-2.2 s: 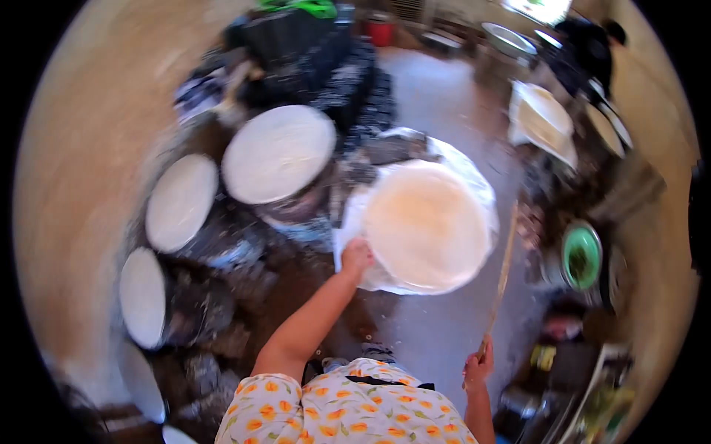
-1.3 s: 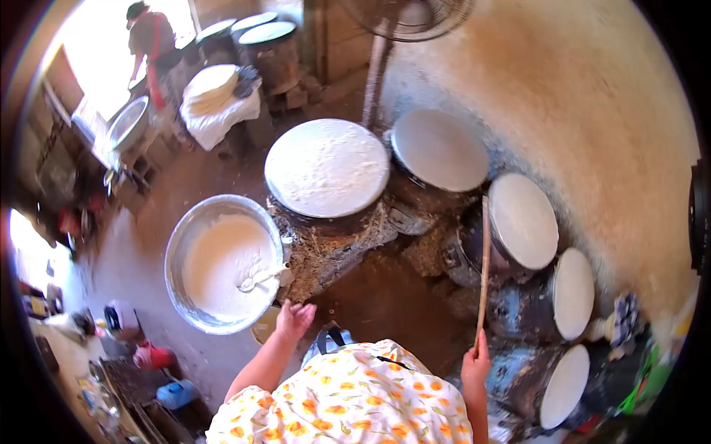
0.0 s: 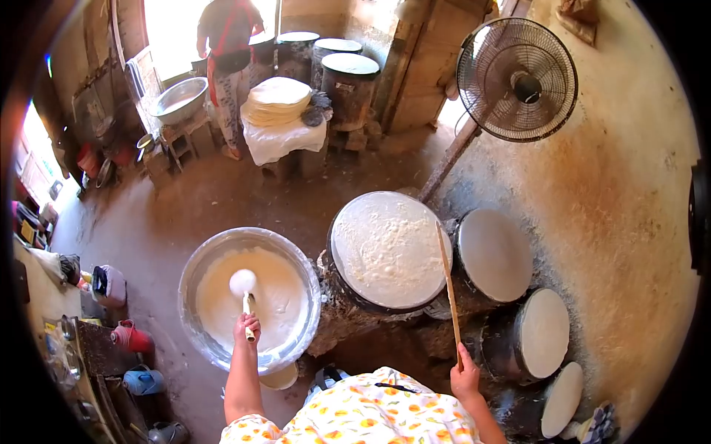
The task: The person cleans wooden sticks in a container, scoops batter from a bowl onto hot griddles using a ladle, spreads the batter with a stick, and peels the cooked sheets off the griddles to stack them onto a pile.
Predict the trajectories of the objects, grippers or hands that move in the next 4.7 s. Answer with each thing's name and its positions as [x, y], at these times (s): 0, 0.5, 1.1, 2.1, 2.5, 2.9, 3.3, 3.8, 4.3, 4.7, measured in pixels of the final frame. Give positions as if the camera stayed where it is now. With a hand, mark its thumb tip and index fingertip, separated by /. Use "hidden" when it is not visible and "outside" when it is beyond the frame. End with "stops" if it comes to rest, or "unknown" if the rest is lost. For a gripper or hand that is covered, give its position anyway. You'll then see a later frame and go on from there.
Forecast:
long flat wooden stick: [451, 294] [450, 268] [421, 258] [483, 272] [534, 268] [528, 296] [527, 288] [523, 259] [521, 264] [500, 255]
metal ladle with wooden handle: [247, 305] [190, 313] [221, 363] [436, 235] [541, 245] [518, 254] [543, 216] [526, 219] [521, 206] [510, 214]
left hand: [244, 311]/[246, 313] [185, 349]/[199, 334] [219, 387]/[232, 377] [412, 250]/[417, 253] [526, 258]/[524, 263] [501, 265]/[500, 263] [517, 226]/[526, 213] [510, 234]/[509, 238] [500, 222]/[502, 225] [492, 230]/[492, 237]
right hand: [457, 367]/[460, 346] [461, 339]/[462, 319] [448, 329]/[444, 308] [479, 352]/[488, 331] [521, 335]/[534, 313] [514, 353]/[524, 333] [508, 355]/[520, 336] [515, 298]/[520, 283] [511, 306]/[516, 292] [506, 310]/[508, 292]

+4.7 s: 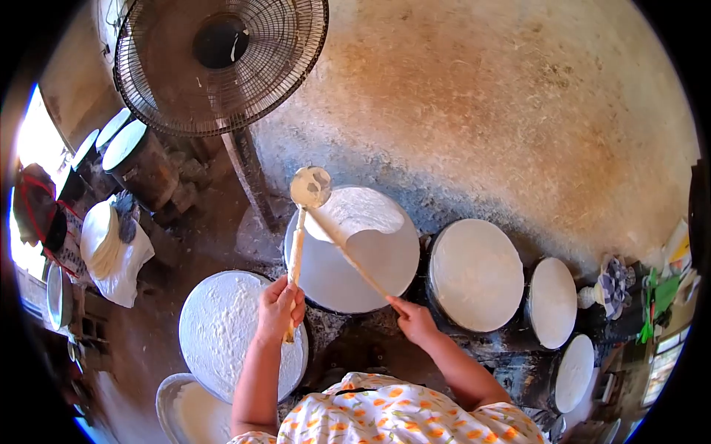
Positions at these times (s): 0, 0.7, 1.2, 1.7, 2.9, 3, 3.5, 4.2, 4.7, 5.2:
long flat wooden stick: [351, 258] [376, 250] [367, 226] [354, 253] [366, 311] [346, 309] [338, 320] [389, 323] [394, 303] [408, 249]
metal ladle with wooden handle: [297, 250] [287, 252] [283, 265] [300, 281] [288, 334] [282, 340] [256, 364] [288, 336] [297, 325] [279, 343]
left hand: [294, 283]/[299, 290] [288, 287]/[293, 292] [289, 303]/[296, 308] [309, 317]/[315, 323] [290, 375]/[300, 360] [283, 379]/[294, 365] [258, 397]/[268, 386] [285, 376]/[295, 364] [294, 369]/[305, 356] [276, 391]/[287, 375]
right hand: [403, 314]/[391, 294] [412, 290]/[400, 269] [414, 272]/[399, 255] [414, 275]/[392, 264] [427, 352]/[416, 339] [401, 358]/[390, 344] [382, 372]/[369, 357] [429, 378]/[421, 364] [427, 357]/[423, 343] [430, 308]/[426, 289]

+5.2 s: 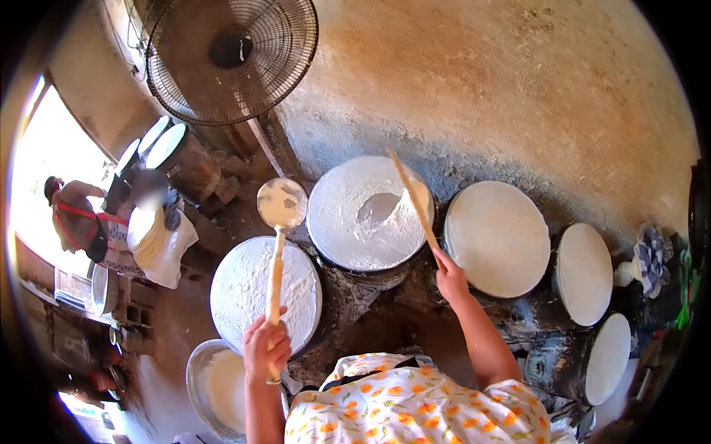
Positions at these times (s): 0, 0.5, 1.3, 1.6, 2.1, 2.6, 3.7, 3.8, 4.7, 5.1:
long flat wooden stick: [417, 206] [430, 226] [428, 218] [377, 254] [369, 265] [377, 246] [337, 330] [350, 346] [557, 343] [560, 324]
metal ladle with wooden handle: [276, 277] [278, 273] [312, 270] [311, 254] [318, 290] [267, 309] [267, 406] [272, 403] hidden hidden
left hand: [267, 322]/[282, 310] [273, 312]/[287, 304] [308, 298]/[312, 309] [309, 273]/[313, 284] [312, 309]/[320, 312] [256, 351]/[278, 340] [262, 404]/[264, 407] [267, 400]/[268, 404] [490, 310]/[490, 307] [514, 300]/[516, 297]
right hand: [443, 268]/[436, 247] [447, 277]/[444, 254] [443, 265]/[437, 239] [434, 300]/[417, 280] [410, 324]/[398, 299] [419, 307]/[405, 284] [408, 374]/[384, 359] [424, 381]/[398, 370] [525, 408]/[542, 390] [541, 393]/[552, 371]

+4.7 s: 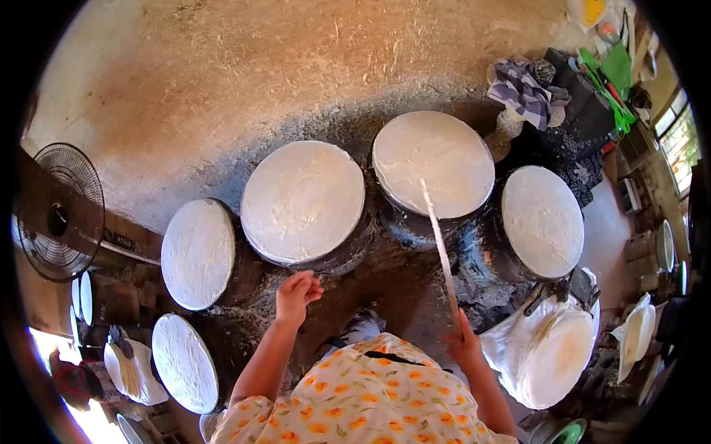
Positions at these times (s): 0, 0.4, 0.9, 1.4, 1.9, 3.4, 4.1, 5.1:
long flat wooden stick: [441, 253] [420, 236] [468, 205] [421, 243] [393, 288] [484, 284] outside [515, 258]
round thin cooked sheet: [303, 202] [303, 202] [303, 202] [303, 202] [303, 202] [344, 229] [597, 370] [561, 359]
left hand: [306, 278]/[310, 273] [329, 252]/[334, 247] [334, 285]/[339, 279] [317, 316]/[322, 312] [302, 298]/[309, 295] [356, 225]/[353, 224] [591, 329]/[588, 334] [336, 341]/[335, 335]
right hand: [455, 337]/[458, 311] [447, 321]/[448, 290] [487, 263]/[483, 239] [461, 316]/[457, 292] [445, 349]/[435, 324] [455, 365]/[476, 340] outside [513, 326]/[520, 304]

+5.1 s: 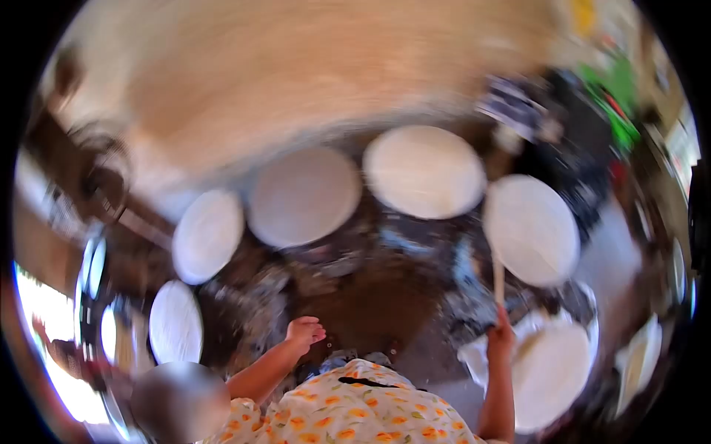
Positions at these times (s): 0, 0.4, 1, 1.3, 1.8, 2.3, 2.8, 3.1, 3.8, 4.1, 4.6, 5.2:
long flat wooden stick: [497, 261] [364, 239] [201, 326] [216, 333] [211, 326] [194, 333] [184, 346] [181, 359] [196, 284] [280, 191] [348, 203] [344, 201]
metal ladle with wooden handle: hidden [229, 415] [220, 423] [226, 439] [205, 435] outside outside outside [129, 324] [211, 197] [278, 174] [220, 125]
left hand: [316, 324]/[317, 320] [275, 406]/[279, 404] [226, 415]/[229, 410] [243, 436]/[243, 439] [218, 436]/[220, 434] outside outside outside [154, 346]/[155, 350] [230, 228]/[230, 232] [274, 209]/[274, 193] [223, 178]/[217, 157]
right hand: [493, 331]/[500, 309] [403, 315]/[395, 292] [245, 353]/[226, 343] [262, 365]/[246, 354] [259, 360]/[243, 350] [244, 349]/[225, 344] [233, 355]/[214, 352] [226, 365]/[207, 363] [262, 328]/[237, 317] [334, 251]/[314, 226] [382, 269]/[373, 246] [369, 276]/[361, 253]

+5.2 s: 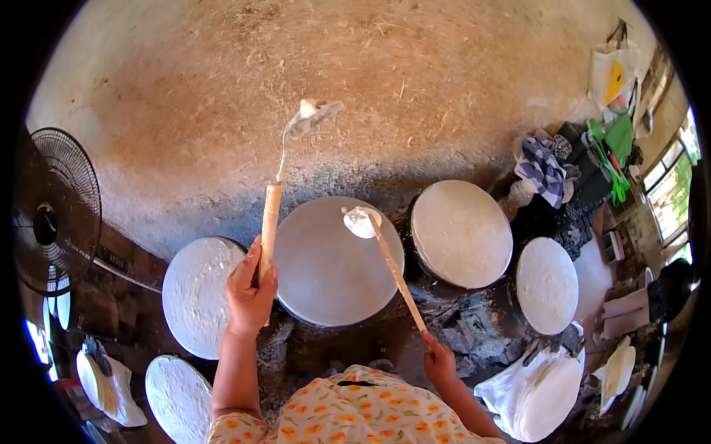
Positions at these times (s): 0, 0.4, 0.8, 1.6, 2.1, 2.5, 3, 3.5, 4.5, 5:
long flat wooden stick: [398, 275] [364, 255] [392, 259] [349, 251] [357, 238] [357, 263] [354, 249] [342, 254] [374, 306] [356, 317]
metal ladle with wooden handle: [274, 198] [289, 273] [282, 283] [260, 277] [261, 282] [233, 291] [254, 305] [271, 314] [236, 347] [233, 370]
left hand: [270, 270]/[260, 240] [285, 312]/[283, 289] [272, 319]/[280, 304] [262, 317]/[267, 322] [263, 322]/[269, 322] [241, 335]/[248, 319] [270, 347]/[271, 331] [286, 351]/[291, 343] [251, 399]/[261, 374] [242, 407]/[247, 399]
right hand: [430, 353]/[425, 333] [393, 308]/[386, 286] [412, 326]/[408, 304] [384, 299]/[374, 278] [395, 285]/[384, 265] [407, 294]/[390, 277] [407, 276]/[387, 262] [404, 270]/[383, 261] [448, 316]/[429, 308] [411, 366]/[396, 353]

